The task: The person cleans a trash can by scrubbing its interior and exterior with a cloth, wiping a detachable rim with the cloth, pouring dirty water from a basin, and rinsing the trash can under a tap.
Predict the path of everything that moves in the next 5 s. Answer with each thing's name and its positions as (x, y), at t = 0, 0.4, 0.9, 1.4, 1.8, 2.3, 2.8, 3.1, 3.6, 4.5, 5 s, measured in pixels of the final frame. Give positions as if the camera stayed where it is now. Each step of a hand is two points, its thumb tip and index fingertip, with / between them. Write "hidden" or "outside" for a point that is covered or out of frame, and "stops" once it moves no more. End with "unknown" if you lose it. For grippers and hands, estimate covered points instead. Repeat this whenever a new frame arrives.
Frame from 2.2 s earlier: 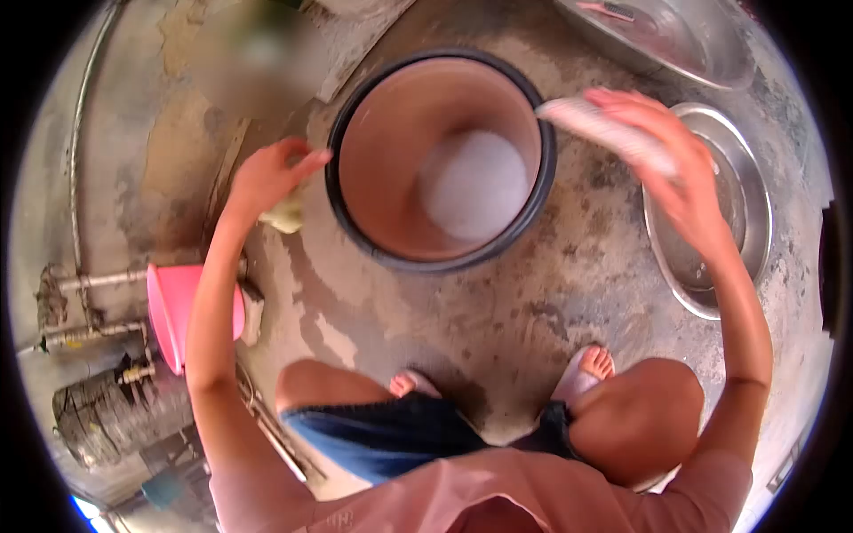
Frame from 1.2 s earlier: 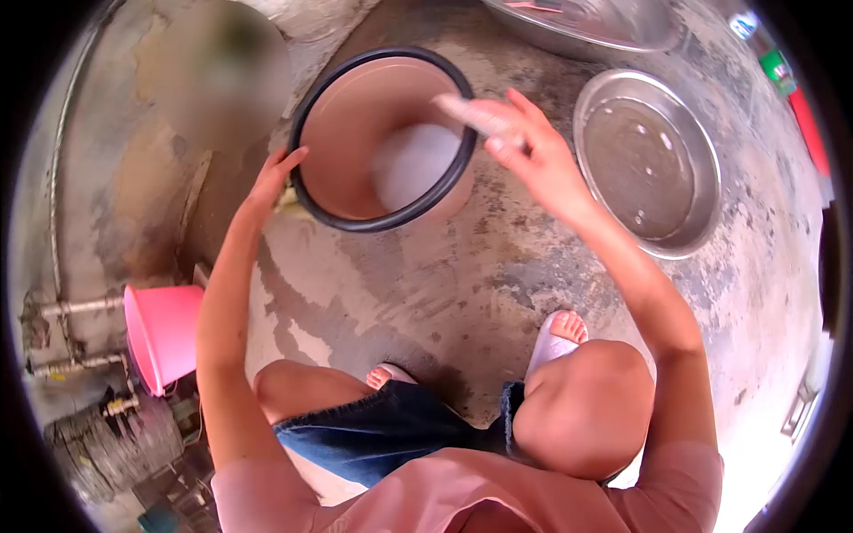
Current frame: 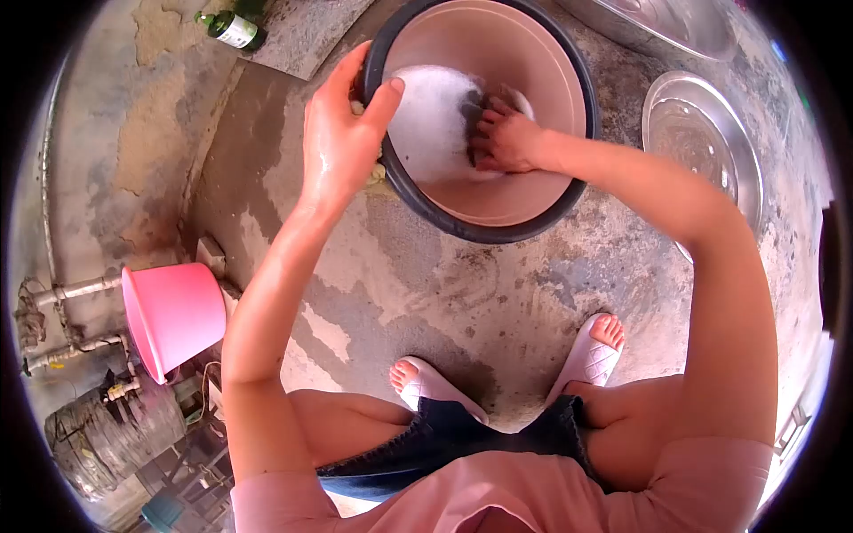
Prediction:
peach plastic trash can: (480, 113) (480, 115) (463, 124) (438, 85) (386, 93) (410, 92) (384, 104) (408, 116) (460, 144) (437, 131) (443, 103)
black plastic rim ring: (480, 113) (480, 116) (463, 122) (438, 85) (378, 11) (731, 97) (532, 68) (545, 103) stops
rainbow striped scrubbing cloth: (508, 117) (508, 175) (536, 171) (397, 158) (353, 57) (757, 86) (556, 69) (507, 10) (487, 115) (424, 228) (435, 194)
yellow-green rag: (375, 171) (388, 179) (344, 154) (362, 174) (341, 154) (322, 170) (291, 190) (305, 194) (358, 222) (340, 208) (364, 203)
left hand: (396, 84)/(370, 50) (403, 88)/(376, 58) (366, 95)/(344, 70) (324, 66)/(319, 67) (280, 79)/(303, 70) (291, 89)/(298, 81) (276, 128)/(281, 110) (296, 126)/(296, 101) (365, 139)/(344, 103) (328, 123)/(318, 102) (342, 102)/(336, 96)
right hand: (487, 155)/(477, 145) (499, 202)/(490, 183) (530, 200)/(520, 175) (422, 206)/(387, 133) (375, 105)/(344, 32) (771, 90)/(751, 68) (549, 59)/(549, 38) (539, 17)/outside (490, 163)/(478, 147) (437, 270)/(421, 217) (463, 216)/(433, 182)

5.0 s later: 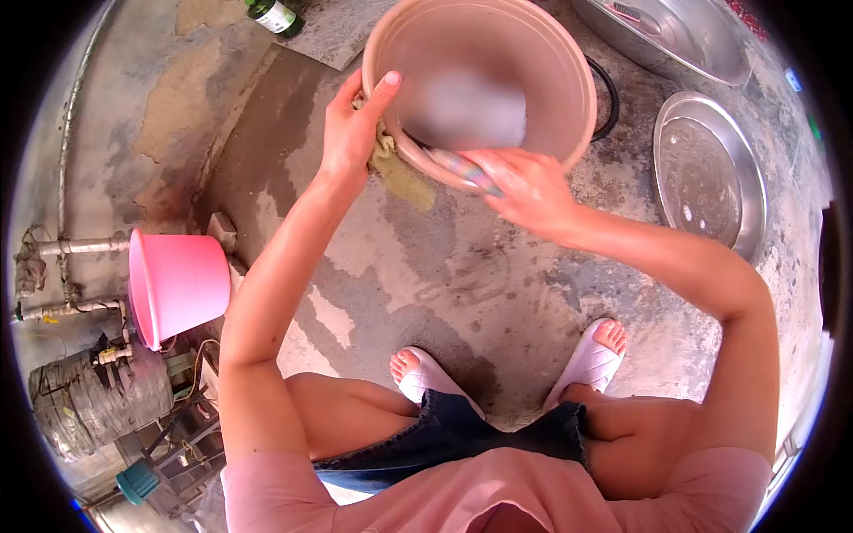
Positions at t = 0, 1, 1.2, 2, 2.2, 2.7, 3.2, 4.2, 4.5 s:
peach plastic trash can: (478, 91) (478, 107) (482, 104) (484, 97) (486, 99) (445, 113) (478, 130) (470, 138) (467, 150)
rainbow striped scrubbing cloth: (464, 171) (474, 177) (536, 112) (548, 169) (530, 185) (409, 191) (554, 128) (543, 193) (547, 153)
yellow-green rag: (397, 171) (395, 165) (401, 164) (383, 152) (392, 169) (335, 138) (404, 156) (387, 172) (378, 176)
left hand: (392, 75)/(383, 73) (398, 79)/(382, 53) (401, 77)/(383, 54) (397, 54)/(381, 42) (394, 67)/(383, 73) (361, 50)/(365, 52) (452, 60)/(432, 41) (424, 69)/(418, 45) (430, 79)/(425, 52)
right hand: (487, 195)/(464, 158) (476, 181)/(474, 172) (532, 135)/(526, 110) (566, 185)/(538, 151) (554, 196)/(530, 166) (430, 226)/(412, 163) (563, 169)/(547, 127) (542, 213)/(536, 192) (549, 180)/(545, 158)

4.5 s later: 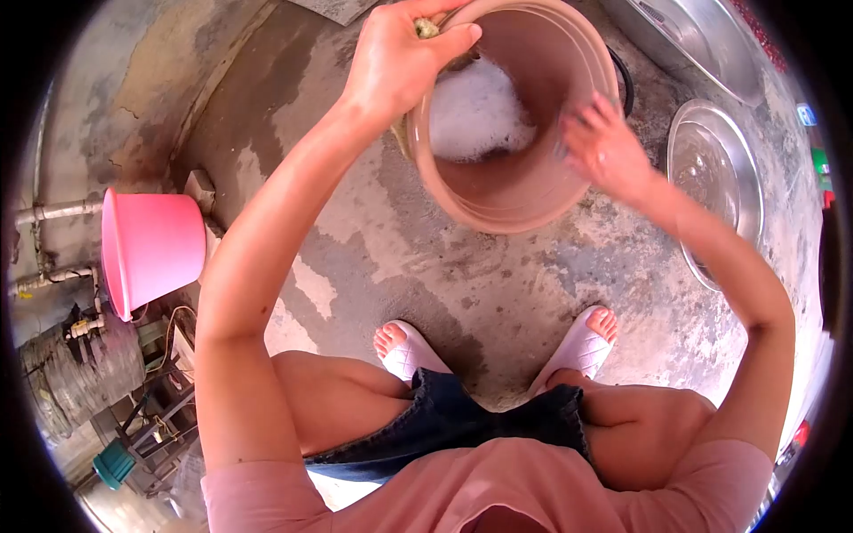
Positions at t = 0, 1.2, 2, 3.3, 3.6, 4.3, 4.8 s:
peach plastic trash can: (510, 113) (490, 102) (497, 108) (523, 115) (521, 111) (496, 92) (511, 51)
rainbow striped scrubbing cloth: (572, 133) (558, 110) (548, 127) (421, 145) (538, 152) (443, 164) (491, 133)
yellow-green rag: (403, 128) (396, 116) (402, 116) (407, 56) (404, 48) (361, 40) (453, 194)
left hand: (485, 29)/(478, 2) (462, 6)/outside (473, 7)/outside (464, 47)/(451, 14) (467, 40)/(447, 8) (414, 20)/(399, 1) (474, 115)/(437, 94)
right hand: (571, 160)/(568, 137) (573, 125)/(569, 122) (574, 137)/(575, 138) (407, 146)/(399, 137) (519, 178)/(516, 163) (462, 211)/(457, 164) (514, 160)/(498, 118)

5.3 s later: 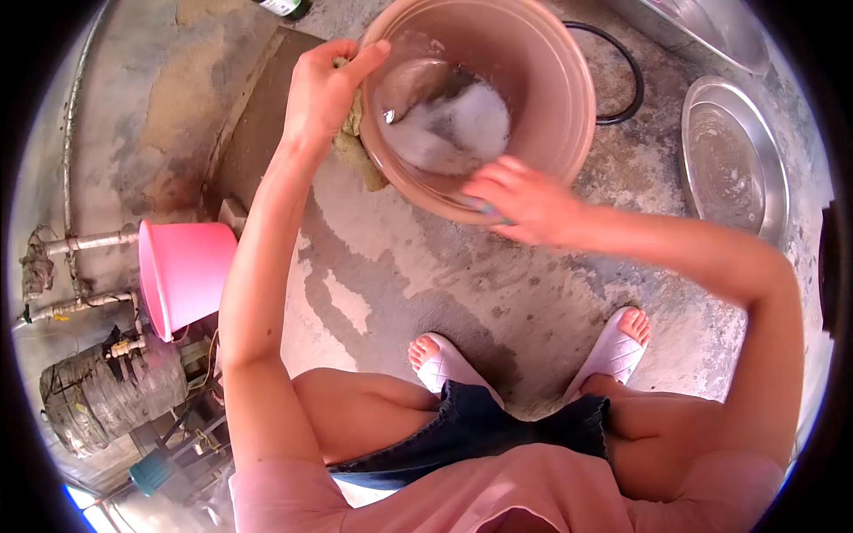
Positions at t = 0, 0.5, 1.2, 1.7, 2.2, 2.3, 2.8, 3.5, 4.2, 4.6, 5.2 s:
peach plastic trash can: (476, 107) (491, 107) (504, 97) (482, 98) (465, 92) (475, 76) (470, 59) (463, 102) (464, 99) (457, 98) (450, 88)
rainbow striped scrubbing cloth: (477, 203) (505, 100) (526, 75) (556, 129) (554, 155) (565, 106) (406, 87) (570, 48) (437, 167) (530, 123) (519, 142)
yellow-green rag: (357, 147) (386, 159) (414, 153) (394, 155) (349, 139) (376, 116) (380, 135) (364, 149) (367, 152) (362, 151) (335, 130)
left hand: (385, 50)/(370, 63) (416, 59)/(393, 41) (437, 49)/(417, 33) (404, 46)/(387, 36) (365, 30)/(357, 30) (383, 13)/(378, 22) (383, 50)/(361, 45) (397, 48)/(395, 31) (396, 49)/(377, 27) (393, 37)/(390, 22) (355, 26)/(354, 23)
right hand: (494, 228)/(471, 189) (503, 134)/(501, 125) (523, 105)/(512, 90) (537, 152)/(539, 123) (560, 178)/(531, 149) (582, 142)/(553, 114) (401, 110)/(401, 63) (588, 83)/(571, 80) (409, 158)/(405, 155) (547, 137)/(530, 112) (536, 151)/(527, 143)

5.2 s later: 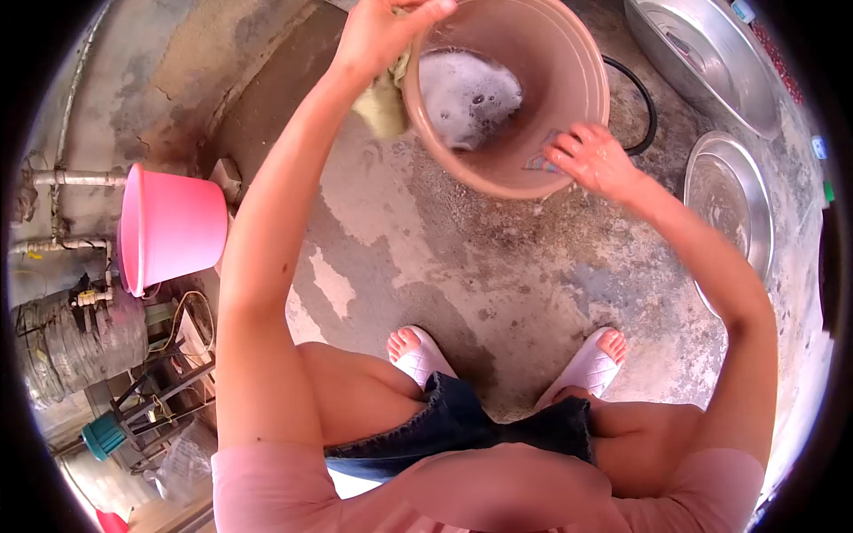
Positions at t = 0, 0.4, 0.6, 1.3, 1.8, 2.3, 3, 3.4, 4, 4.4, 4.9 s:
peach plastic trash can: (501, 91) (492, 49) (489, 63) (451, 124) (426, 134) (412, 129) (413, 130) (416, 128) (405, 132) (410, 133) (426, 128)
rainbow striped scrubbing cloth: (546, 155) (436, 113) (427, 102) (485, 78) (368, 190) (412, 151) (353, 154) (401, 158) (400, 112) (404, 183) (405, 154)
yellow-green rag: (384, 101) (404, 136) (386, 106) (352, 124) (315, 137) (308, 143) (306, 135) (307, 130) (299, 140) (309, 143) (327, 135)
left hand: (438, 8)/(429, 6) (406, 61)/(390, 51) (404, 27)/(399, 12) (412, 47)/(413, 34) (368, 63)/(367, 45) (342, 73)/(342, 58) (347, 74)/(347, 55) (350, 67)/(350, 52) (339, 75)/(340, 57) (349, 73)/(350, 56) (367, 64)/(366, 48)
right hand: (560, 167)/(553, 157) (472, 133)/(456, 111) (446, 124)/(442, 94) (505, 117)/(491, 93) (357, 195)/(355, 193) (422, 162)/(420, 156) (355, 167)/(341, 151) (408, 170)/(398, 168) (397, 141)/(394, 134) (419, 182)/(419, 177) (359, 160)/(351, 162)

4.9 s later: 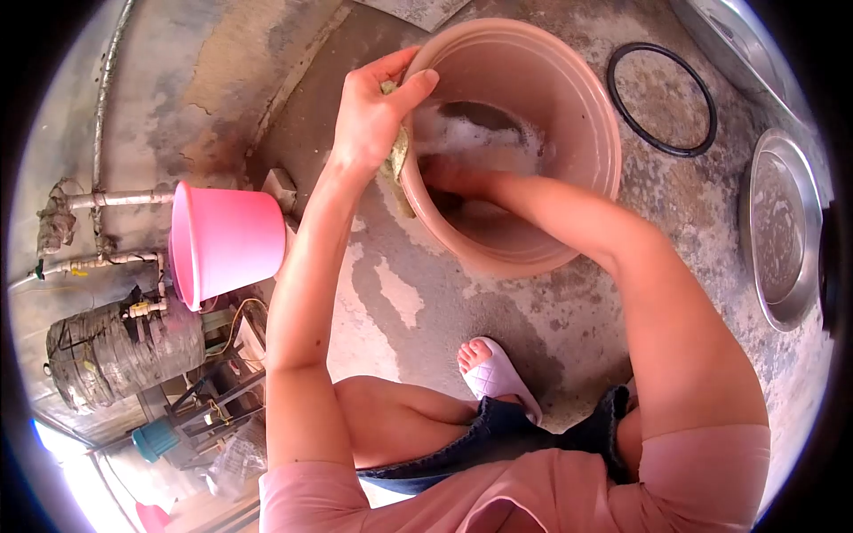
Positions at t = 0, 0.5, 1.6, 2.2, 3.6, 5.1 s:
peach plastic trash can: (508, 147) (491, 146) (481, 151) (516, 145) (500, 116) (531, 86)
rainbow striped scrubbing cloth: (472, 161) (477, 106) (412, 169) (485, 77) (504, 49) (612, 101)
yellow-green rag: (397, 157) (376, 167) (367, 157) (405, 152) (390, 135) (427, 135)
left hand: (435, 75)/(427, 55) (414, 78)/(408, 59) (412, 89)/(413, 65) (468, 60)/(464, 42) (400, 20)/(421, 39) (422, 48)/(412, 52)
right hand: (423, 170)/(415, 172) (471, 78)/(456, 88) (406, 160)/(404, 160) (533, 97)/(530, 92) (543, 54)/(517, 9) (624, 85)/(626, 83)

